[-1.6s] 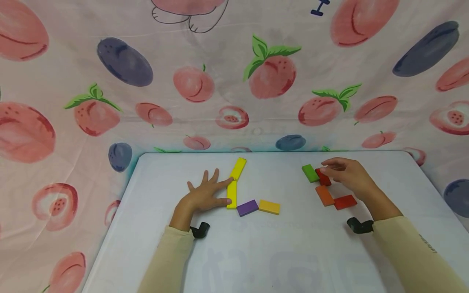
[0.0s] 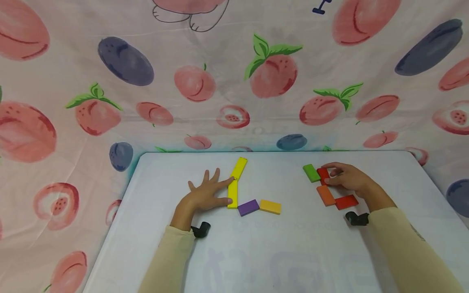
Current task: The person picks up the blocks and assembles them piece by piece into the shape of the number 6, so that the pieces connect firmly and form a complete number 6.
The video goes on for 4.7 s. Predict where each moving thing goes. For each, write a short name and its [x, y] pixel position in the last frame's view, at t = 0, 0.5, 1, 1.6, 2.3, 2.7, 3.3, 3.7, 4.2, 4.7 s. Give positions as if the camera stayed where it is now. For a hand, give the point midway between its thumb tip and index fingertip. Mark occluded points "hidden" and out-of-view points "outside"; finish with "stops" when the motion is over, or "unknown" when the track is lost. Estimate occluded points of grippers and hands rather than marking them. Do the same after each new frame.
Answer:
red block: [324, 176] [325, 176] [327, 176] [332, 175] [315, 190] [303, 205] [293, 221] [289, 223] stops
right hand: [323, 174] [325, 175] [325, 175] [331, 169] [313, 184] [302, 198] [291, 214] [287, 217] [287, 220] [287, 226]

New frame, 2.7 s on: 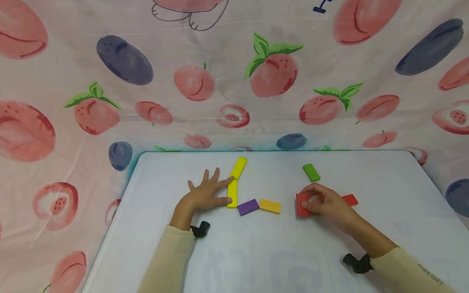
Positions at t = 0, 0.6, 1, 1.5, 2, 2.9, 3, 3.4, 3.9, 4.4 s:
red block: [303, 205] [293, 220] [289, 223] stops
right hand: [302, 198] [291, 214] [287, 217] [287, 220] [287, 225] [286, 224] [286, 224] [286, 224] [286, 222] [287, 219]

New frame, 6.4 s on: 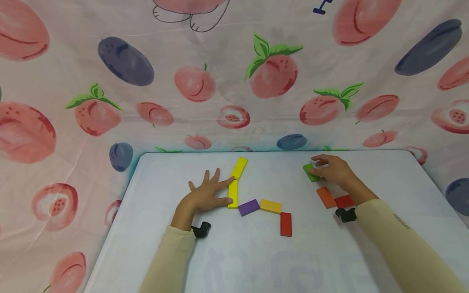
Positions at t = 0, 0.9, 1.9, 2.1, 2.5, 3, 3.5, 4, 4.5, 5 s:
green block: [311, 173] [311, 172] [301, 184] [299, 188] [293, 200] [286, 209] [279, 220] [275, 229] [272, 236] [271, 240]
right hand: [311, 165] [309, 168] [300, 178] [296, 183] [292, 196] [288, 207] [284, 219] [280, 228] [277, 238] [278, 242]

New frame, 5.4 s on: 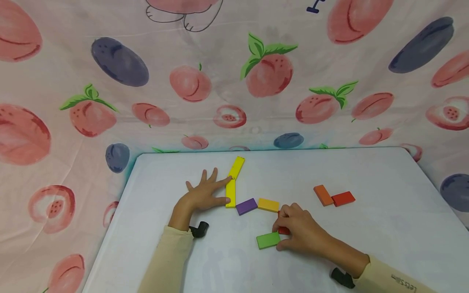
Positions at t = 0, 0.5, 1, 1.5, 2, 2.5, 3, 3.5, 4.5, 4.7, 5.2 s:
orange block: [323, 195] [323, 195] [323, 195] [323, 195] [323, 195] [323, 195] [323, 197] [323, 197] [312, 201] [301, 206] [284, 214]
right hand: [275, 241] [275, 242] [276, 241] [278, 242] [283, 223] [307, 199] [320, 198] [321, 198] [303, 201] [299, 201] [284, 209]

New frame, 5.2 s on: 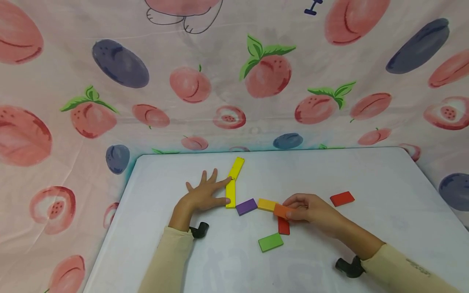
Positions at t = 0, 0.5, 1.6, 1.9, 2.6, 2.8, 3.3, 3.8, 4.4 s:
orange block: [284, 212] [266, 218] [244, 233] [243, 238] [245, 240] stops
right hand: [284, 209] [268, 215] [251, 231] [248, 234] [242, 233] stops

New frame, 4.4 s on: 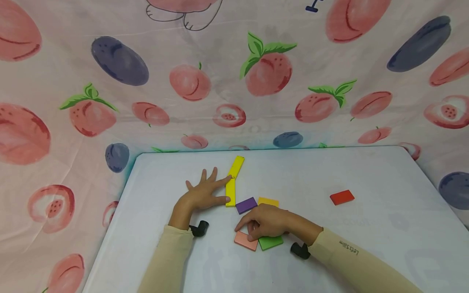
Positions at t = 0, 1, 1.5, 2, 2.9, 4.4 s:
red block: [342, 197] [342, 197] [342, 197] [342, 197] [341, 197] [298, 205]
right hand: [243, 235] [273, 201] [306, 191] [329, 187] [337, 197] [294, 199]

